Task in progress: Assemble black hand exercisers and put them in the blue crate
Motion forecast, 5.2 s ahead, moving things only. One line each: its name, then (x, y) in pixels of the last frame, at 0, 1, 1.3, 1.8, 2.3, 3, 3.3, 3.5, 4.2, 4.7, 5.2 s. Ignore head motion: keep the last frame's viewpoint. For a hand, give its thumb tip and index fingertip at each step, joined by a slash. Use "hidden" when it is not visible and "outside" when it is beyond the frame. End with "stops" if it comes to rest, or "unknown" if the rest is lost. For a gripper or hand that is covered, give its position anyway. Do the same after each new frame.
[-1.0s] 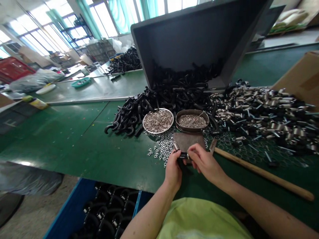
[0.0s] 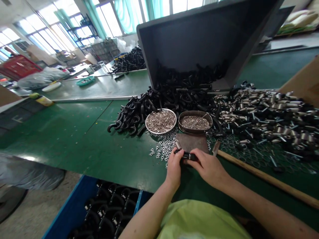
black hand exerciser with spring: (183, 157) (188, 153) (187, 154) (188, 155) (189, 154) (180, 151) (182, 155) (183, 155) (183, 149) (188, 155) (188, 155)
wooden-handled hammer: (255, 172) (255, 172) (255, 172) (255, 172) (255, 172) (255, 172) (255, 172) (255, 172) (255, 172) (246, 165) (219, 153)
left hand: (181, 150)/(182, 150) (193, 163)/(186, 149) (192, 162)/(186, 149) (192, 162)/(186, 151) (193, 162)/(189, 146) (176, 142)/(181, 142) (173, 142)/(181, 146) (175, 142)/(182, 146) (190, 156)/(186, 144) (192, 165)/(185, 151) (192, 165)/(186, 152)
right hand: (187, 159)/(190, 160) (167, 119)/(167, 120) (177, 123)/(174, 123) (186, 146)/(187, 150) (199, 128)/(198, 128) (196, 128)/(195, 128) (187, 145)/(189, 145) (187, 146)/(188, 146) (190, 146)/(188, 146) (224, 159)/(228, 156) (214, 152)/(205, 146)

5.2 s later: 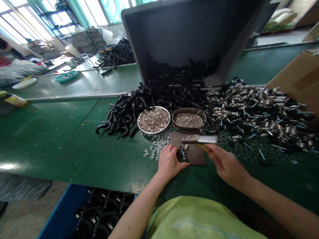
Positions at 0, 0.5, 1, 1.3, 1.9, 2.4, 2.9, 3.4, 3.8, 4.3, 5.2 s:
black hand exerciser with spring: (182, 155) (183, 154) (194, 155) (192, 159) (189, 160) (187, 165) (185, 161) (184, 166) (187, 161) (183, 162) (184, 162)
wooden-handled hammer: (214, 154) (217, 160) (229, 166) stops
black hooked handle: hidden hidden hidden (135, 129) (132, 136) (173, 152) (169, 154) (173, 165) (178, 153) (173, 161) (175, 150)
left hand: (188, 165)/(181, 151) (188, 164)/(180, 152) (196, 164)/(187, 151) (139, 132)/(140, 127) (136, 137)/(137, 138) (194, 170)/(181, 156) (186, 164)/(175, 146) (190, 177)/(176, 152) (187, 158)/(180, 142) (157, 125)/(158, 126) (178, 152)/(177, 154)
right hand: (209, 152)/(200, 145) (208, 157)/(201, 150) (196, 155)/(194, 145) (189, 152)/(187, 150) (188, 149)/(185, 148) (189, 154)/(185, 156) (189, 155)/(185, 160) (178, 161)/(181, 165) (182, 150)/(187, 155) (160, 124)/(161, 125) (180, 141)/(176, 141)

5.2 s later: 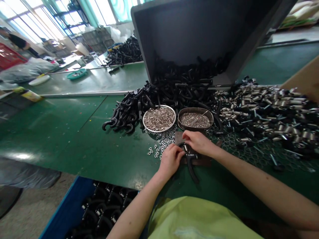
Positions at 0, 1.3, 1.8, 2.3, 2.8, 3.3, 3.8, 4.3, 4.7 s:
black hand exerciser with spring: (189, 163) (189, 162) (189, 164) (189, 160) (185, 154) (188, 156) stops
wooden-handled hammer: (219, 143) (221, 155) (228, 173) (249, 181) (244, 168) stops
black hooked handle: (180, 149) (179, 151) (179, 151) (179, 149) (193, 157) (192, 162) stops
left hand: (183, 152)/(182, 154) (179, 162)/(184, 153) (179, 162)/(184, 153) (181, 161)/(185, 152) (195, 170)/(194, 158) (189, 126)/(189, 126) (189, 120)/(188, 121) (188, 134)/(185, 130) (187, 148)/(183, 141)
right hand: (185, 141)/(182, 141) (210, 148)/(204, 145) (221, 164)/(215, 163) (226, 166)/(223, 157) (208, 126)/(208, 128) (202, 120)/(200, 120) (206, 123)/(204, 122) (196, 144)/(196, 144) (195, 144)/(195, 144)

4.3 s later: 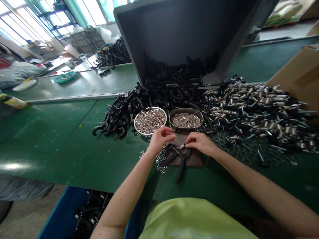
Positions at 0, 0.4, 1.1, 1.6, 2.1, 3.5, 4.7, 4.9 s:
black hand exerciser with spring: (178, 157) (177, 158) (181, 156) (181, 155) (181, 155) (176, 158) (112, 162) (110, 161)
wooden-handled hammer: (207, 159) (207, 159) (233, 166) (239, 167) (226, 154) (210, 161) (245, 191) (245, 191)
black hooked handle: (182, 164) (181, 164) (182, 164) (182, 163) (181, 162) (181, 164) (119, 162) (119, 154)
left hand: (177, 136)/(174, 132) (176, 150)/(173, 143) (181, 155)/(181, 147) (181, 155)/(181, 143) (181, 156)/(179, 141) (171, 161)/(172, 157) (111, 164)/(111, 158) (128, 161)/(127, 153)
right hand: (185, 145)/(186, 145) (185, 145)/(185, 145) (211, 158)/(209, 154) (224, 158)/(219, 153) (211, 149)/(204, 137) (204, 151)/(198, 143) (218, 128)/(208, 126) (217, 127)/(209, 124)

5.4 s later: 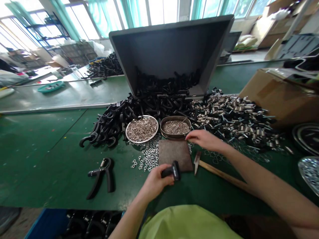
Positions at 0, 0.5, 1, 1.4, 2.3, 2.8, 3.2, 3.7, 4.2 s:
black exerciser handle: (172, 171) (126, 167) (140, 160) (148, 162) (155, 173) (170, 175) (174, 173) (172, 173) hidden
silver metal spring: hidden hidden (196, 122) (177, 159) (172, 161) (175, 159) (181, 157) (182, 154) (180, 160)
left hand: (175, 180)/(175, 173) (130, 166)/(132, 162) (135, 161)/(140, 157) (160, 161)/(156, 160) (169, 167)/(166, 165) (181, 169)/(176, 169) (187, 173)/(179, 172) (185, 171)/(178, 167) unknown
right hand: (191, 141)/(187, 142) (193, 126)/(195, 126) (196, 121)/(197, 121) (176, 159)/(176, 157) (171, 159)/(172, 157) (173, 161)/(172, 158) (178, 158)/(177, 157) (181, 155)/(180, 152) (177, 161)/(175, 160)

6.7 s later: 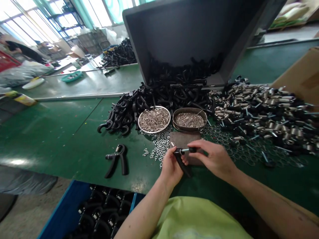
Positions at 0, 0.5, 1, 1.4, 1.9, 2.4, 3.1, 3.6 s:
black exerciser handle: (181, 161) (179, 158) (175, 154) (171, 151) (184, 156) stops
silver metal spring: (173, 145) (172, 144) (172, 143) (173, 141) (187, 146) stops
black adjustment knob with screw: (191, 150) (187, 153) (187, 154) (178, 151) hidden hidden hidden hidden
left hand: (177, 147)/(181, 151) (177, 148)/(178, 148) (177, 148)/(178, 147) (182, 154)/(169, 147) (189, 164)/(182, 149) (189, 164)/(182, 150) (188, 163)/(183, 149) (189, 165)/(185, 147)
right hand: (192, 151)/(188, 148) (186, 152)/(182, 149) (183, 154)/(183, 150) (175, 143)/(177, 150) (159, 118)/(158, 121) (165, 120)/(164, 121) (183, 147)/(184, 149) (195, 126)/(194, 126)

